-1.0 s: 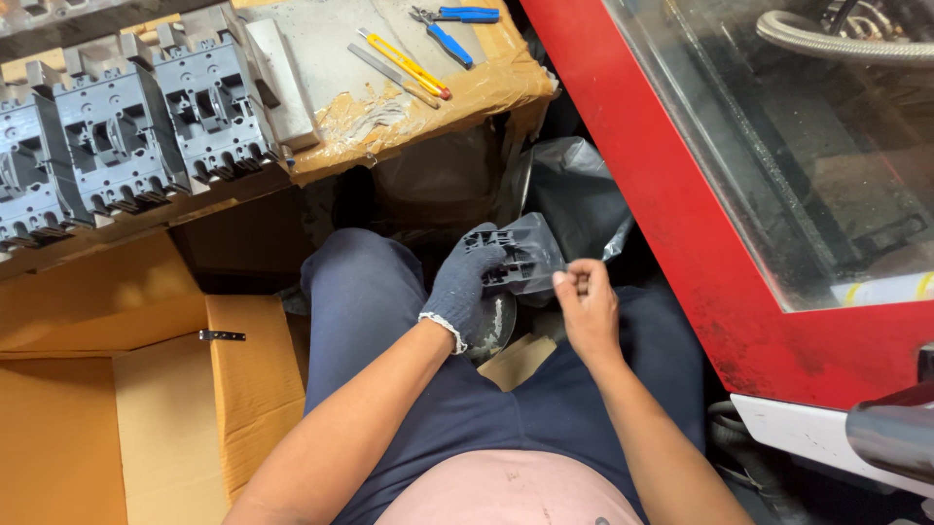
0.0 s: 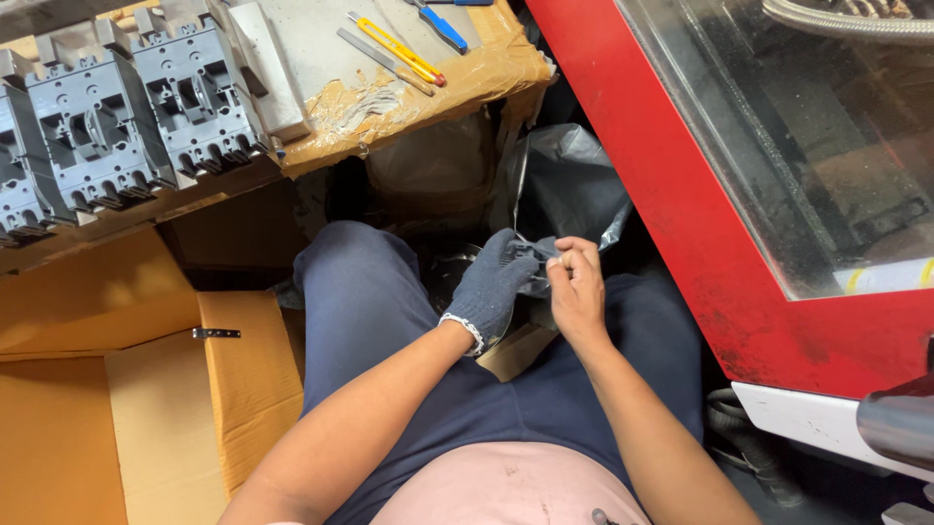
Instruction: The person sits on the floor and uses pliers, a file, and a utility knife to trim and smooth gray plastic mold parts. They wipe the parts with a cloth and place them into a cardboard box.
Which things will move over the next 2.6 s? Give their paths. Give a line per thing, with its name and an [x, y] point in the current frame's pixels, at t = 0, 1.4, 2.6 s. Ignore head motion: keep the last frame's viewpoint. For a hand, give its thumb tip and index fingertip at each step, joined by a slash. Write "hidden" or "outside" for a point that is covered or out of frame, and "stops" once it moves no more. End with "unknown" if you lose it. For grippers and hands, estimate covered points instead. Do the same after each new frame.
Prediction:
gray plastic part in clear bag: [536, 262] [533, 312] [299, 268]
left hand: [531, 262]/[508, 230] [514, 255]/[532, 237] [296, 290]/[282, 261]
right hand: [552, 261]/[559, 274] [556, 286]/[504, 298] [534, 262]/[528, 245]

